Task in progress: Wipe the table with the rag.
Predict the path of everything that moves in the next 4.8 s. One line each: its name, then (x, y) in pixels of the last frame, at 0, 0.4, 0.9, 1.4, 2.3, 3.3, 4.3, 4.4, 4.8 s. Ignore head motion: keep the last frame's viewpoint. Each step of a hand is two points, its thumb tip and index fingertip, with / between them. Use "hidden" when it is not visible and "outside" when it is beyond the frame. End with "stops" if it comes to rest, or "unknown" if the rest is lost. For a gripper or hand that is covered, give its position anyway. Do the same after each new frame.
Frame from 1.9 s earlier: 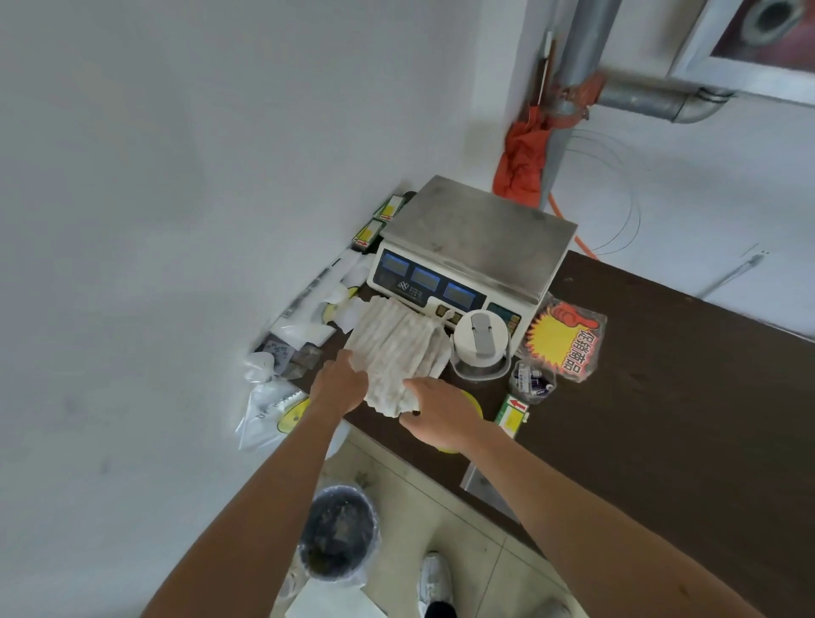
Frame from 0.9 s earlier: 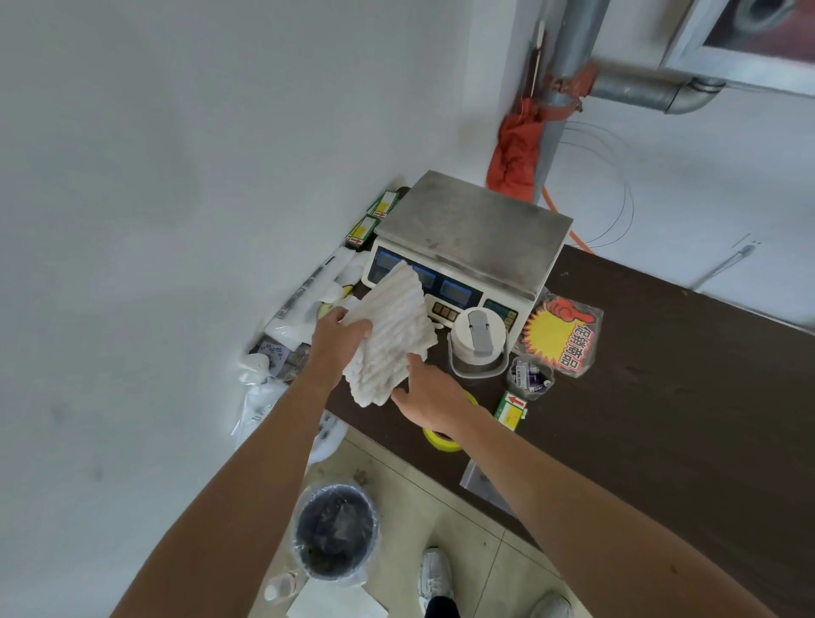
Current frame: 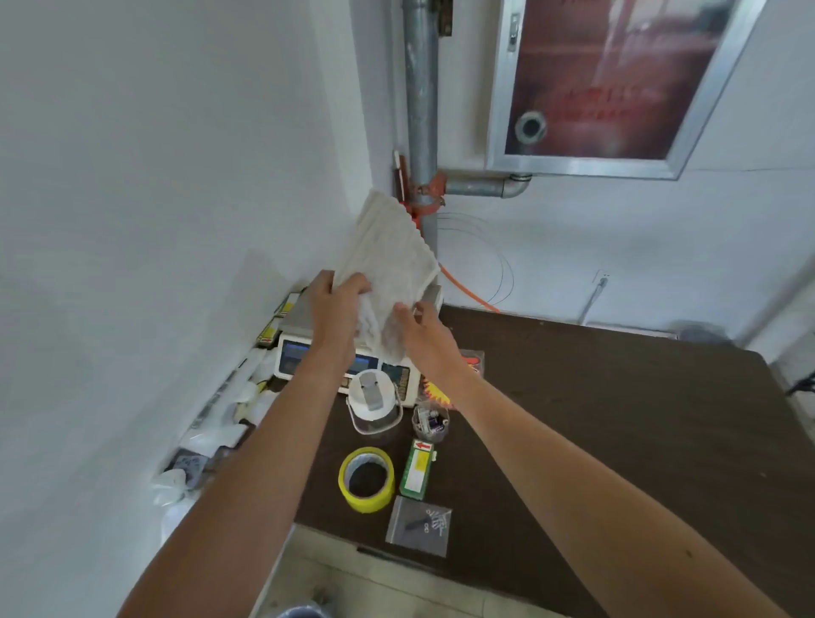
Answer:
white ribbed rag: (388, 268) (518, 284) (608, 414) (614, 456) (556, 413) (541, 346) (629, 357) (642, 362) (691, 375)
left hand: (368, 286)/(364, 280) (499, 302)/(510, 310) (584, 425)/(567, 408) (592, 474)/(571, 435) (567, 458)/(540, 411) (553, 382)/(531, 348) (641, 397)/(619, 357) (652, 401)/(632, 362) (692, 411)/(678, 374)
right hand: (400, 302)/(407, 306) (535, 298)/(523, 329) (635, 425)/(651, 415) (645, 466)/(647, 435) (561, 442)/(556, 411) (547, 361)/(547, 343) (635, 373)/(639, 356) (648, 380)/(652, 362) (695, 397)/(700, 378)

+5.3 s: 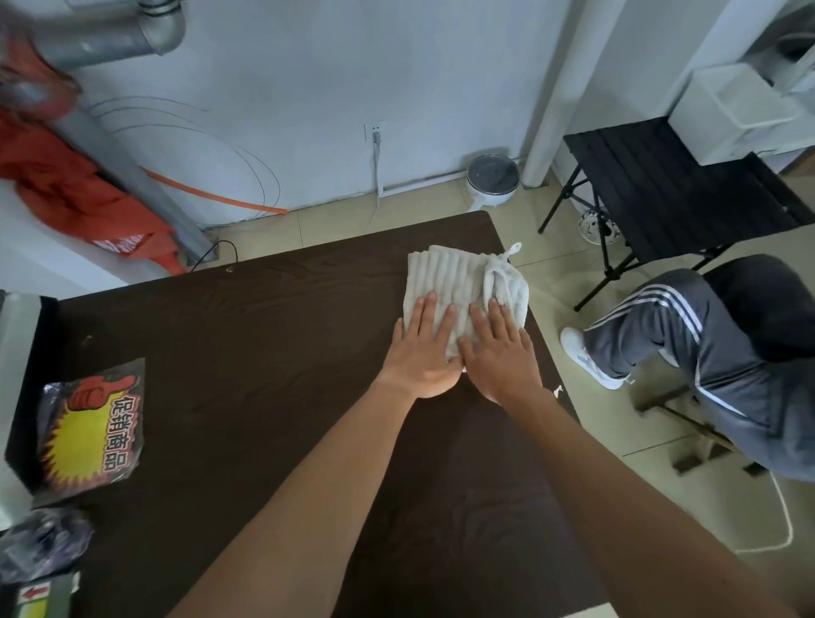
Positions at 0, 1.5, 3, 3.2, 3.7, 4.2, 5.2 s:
white ribbed rag: (463, 299) (370, 355) (207, 478) (236, 474) (329, 434) (429, 395) (511, 436)
left hand: (462, 352)/(449, 303) (367, 416)/(352, 365) (238, 532)/(197, 492) (267, 526)/(225, 488) (353, 492)/(316, 448) (448, 460)/(418, 411) (508, 521)/(493, 455)
right hand: (466, 337)/(478, 303) (370, 401)/(382, 355) (234, 523)/(223, 468) (263, 518)/(249, 463) (358, 481)/(345, 426) (448, 445)/(447, 393) (521, 506)/(527, 454)

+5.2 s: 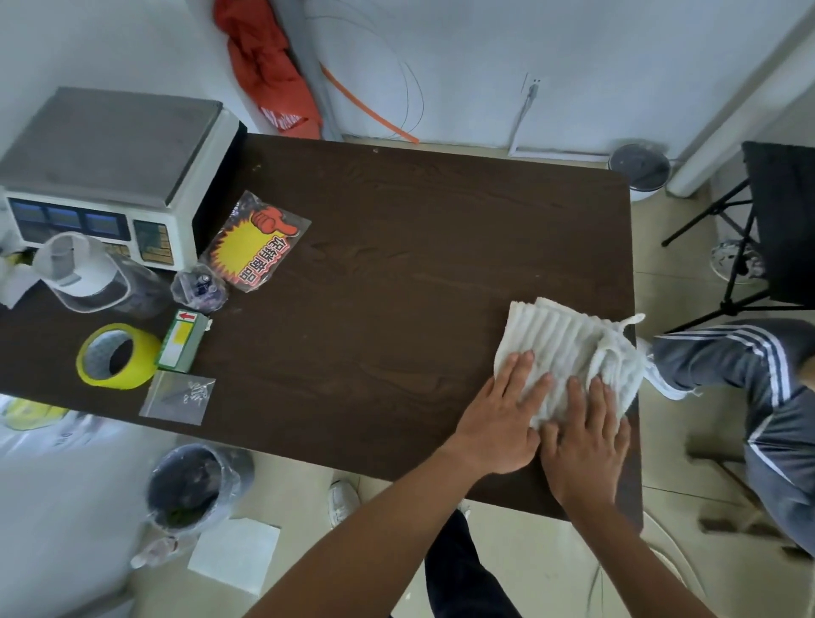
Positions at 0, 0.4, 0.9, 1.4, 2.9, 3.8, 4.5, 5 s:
white ribbed rag: (568, 363) (482, 327) (341, 303) (278, 330) (373, 420) (582, 429) (524, 464) (391, 435)
left hand: (536, 427)/(545, 372) (458, 389)/(462, 336) (332, 359)/(324, 311) (273, 385)/(265, 341) (376, 511)/(357, 441) (540, 502)/(560, 428) (455, 516)/(501, 474) (355, 513)/(368, 448)
right hand: (553, 420)/(575, 387) (469, 384)/(493, 351) (342, 349)/(355, 308) (280, 372)/(295, 330) (383, 480)/(393, 431) (578, 489)/(592, 447) (520, 530)/(537, 483) (397, 491)/(409, 447)

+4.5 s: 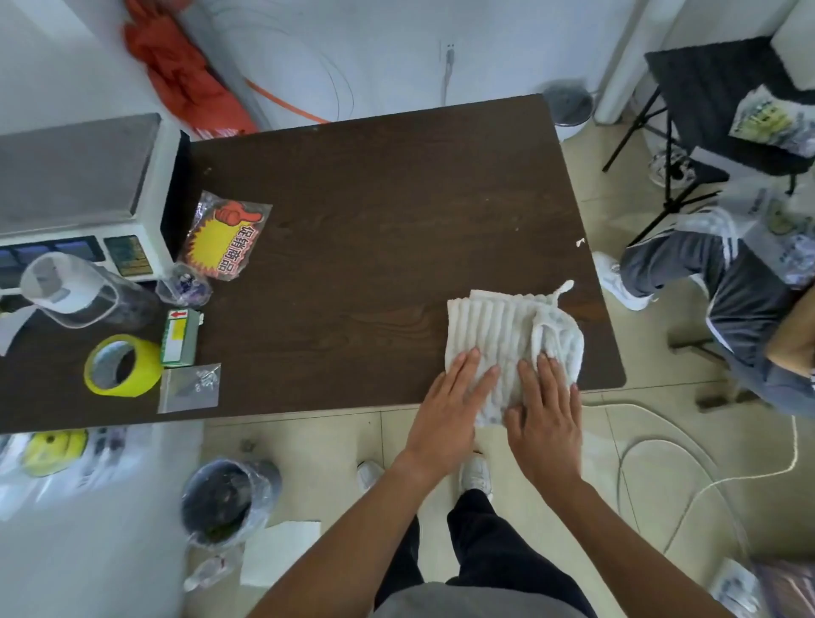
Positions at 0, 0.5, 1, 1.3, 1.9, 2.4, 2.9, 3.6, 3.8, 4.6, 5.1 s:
white ribbed rag: (512, 353) (389, 364) (307, 366) (296, 360) (287, 347) (300, 361) (303, 364) (303, 376) (301, 373) (287, 343) (254, 233)
left hand: (466, 416)/(493, 363) (378, 441)/(374, 379) (320, 446)/(297, 382) (305, 436)/(290, 376) (295, 414)/(284, 360) (310, 441)/(302, 389) (312, 426)/(296, 377) (283, 401)/(250, 394) (285, 394)/(256, 390) (246, 352)/(250, 348) (217, 246)/(219, 235)
right hand: (522, 407)/(528, 368) (409, 406)/(411, 371) (327, 403)/(334, 370) (307, 396)/(319, 360) (301, 379)/(313, 344) (329, 400)/(327, 366) (337, 406)/(325, 366) (321, 368)/(343, 332) (325, 367)/(357, 333) (329, 331)/(354, 325) (301, 229)/(316, 219)

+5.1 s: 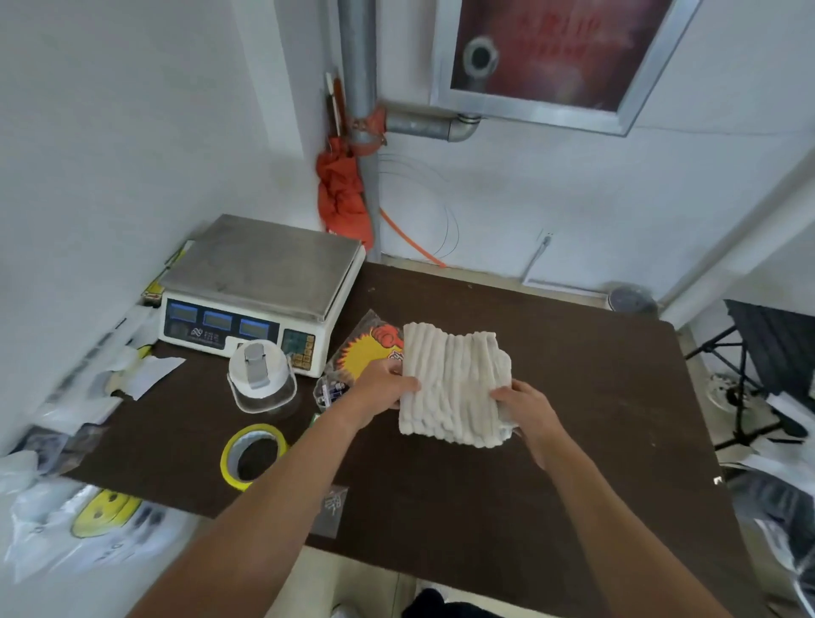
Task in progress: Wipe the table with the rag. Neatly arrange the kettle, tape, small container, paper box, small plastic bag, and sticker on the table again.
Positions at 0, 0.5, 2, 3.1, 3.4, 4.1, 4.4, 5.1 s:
white ribbed rag: (455, 385) (435, 335) (423, 297) stops
clear plastic kettle with white lid: (262, 377) (262, 377) (262, 377) (262, 377) (262, 375) (266, 371) (261, 361) (349, 307)
left hand: (417, 385)/(417, 373) (405, 328)/(397, 317) (394, 315)/(389, 304) (236, 347)/(229, 328) (232, 368)/(210, 364) (237, 371)/(243, 381) (230, 357)/(241, 368) (328, 291)/(337, 310)
right hand: (492, 394)/(496, 383) (469, 333)/(477, 323) (452, 310)/(477, 307) (270, 368)/(288, 351) (269, 376)/(287, 368) (260, 386)/(273, 380) (259, 376)/(271, 366) (370, 299)/(367, 311)

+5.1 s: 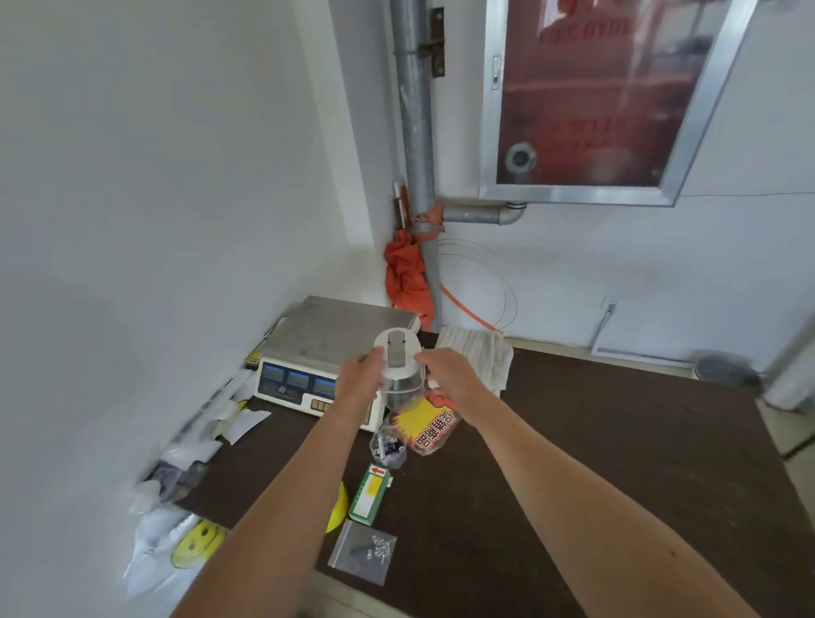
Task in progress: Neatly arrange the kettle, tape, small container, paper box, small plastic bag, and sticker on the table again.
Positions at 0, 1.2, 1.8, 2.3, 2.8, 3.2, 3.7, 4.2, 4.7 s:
clear plastic kettle with white lid: (400, 366) (651, 451) (636, 441) (626, 433) (638, 437) (653, 444) stops
left hand: (382, 352)/(389, 367) (674, 432)/(656, 436) (662, 434)/(645, 429) (655, 426)/(628, 413) (586, 407)/(574, 402) (480, 394)/(487, 399) (351, 437)/(356, 448) (283, 497)/(284, 503) (308, 503)/(304, 512)
right hand: (415, 358)/(413, 368) (725, 449)/(718, 452) (701, 446)/(710, 448) (683, 439)/(699, 442) (667, 414)/(692, 404) (537, 392)/(551, 374) (400, 432)/(411, 449) (329, 489)/(345, 471) (325, 495)/(341, 493)

